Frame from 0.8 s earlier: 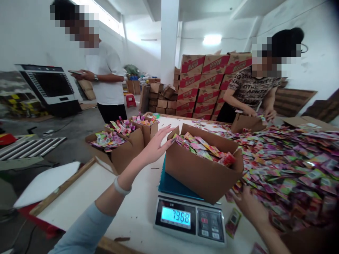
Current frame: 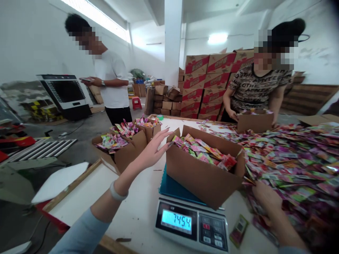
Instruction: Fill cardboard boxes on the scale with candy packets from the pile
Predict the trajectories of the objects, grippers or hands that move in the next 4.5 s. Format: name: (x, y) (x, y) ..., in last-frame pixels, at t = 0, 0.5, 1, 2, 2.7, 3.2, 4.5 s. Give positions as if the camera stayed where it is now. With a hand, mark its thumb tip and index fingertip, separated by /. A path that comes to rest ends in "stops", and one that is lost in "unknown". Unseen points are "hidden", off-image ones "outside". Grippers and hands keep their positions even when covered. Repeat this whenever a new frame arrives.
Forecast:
left hand: (170, 144)/(175, 133) (173, 143)/(178, 133) (150, 155)/(155, 145) (136, 195)/(136, 190) stops

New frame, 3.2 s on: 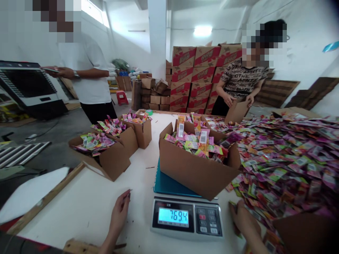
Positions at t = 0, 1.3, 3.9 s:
right hand: (232, 202)/(235, 206) (221, 180)/(225, 174) (241, 205)/(242, 190)

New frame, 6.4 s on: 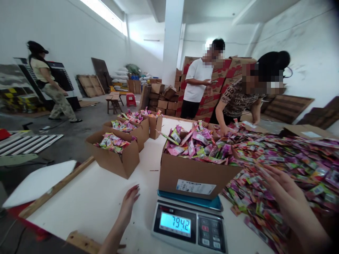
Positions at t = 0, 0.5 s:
right hand: (263, 173)/(264, 166) (202, 154)/(184, 136)

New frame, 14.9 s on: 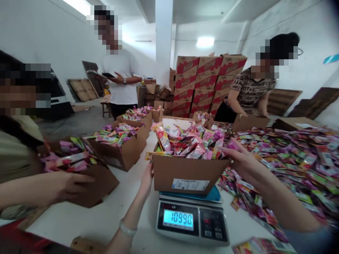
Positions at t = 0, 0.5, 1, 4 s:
left hand: (152, 162)/(156, 160) (129, 198)/(129, 195) (135, 181)/(134, 171) (123, 211)/(118, 203)
right hand: (220, 148)/(224, 138) (254, 136)/(251, 132) (188, 152)/(188, 127) (171, 155)/(169, 146)

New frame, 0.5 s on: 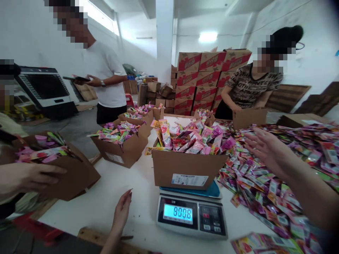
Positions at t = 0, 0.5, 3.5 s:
left hand: (130, 195)/(130, 191) (135, 179)/(134, 168) (124, 207)/(119, 199)
right hand: (255, 134)/(252, 130) (187, 151)/(187, 126) (170, 153)/(169, 144)

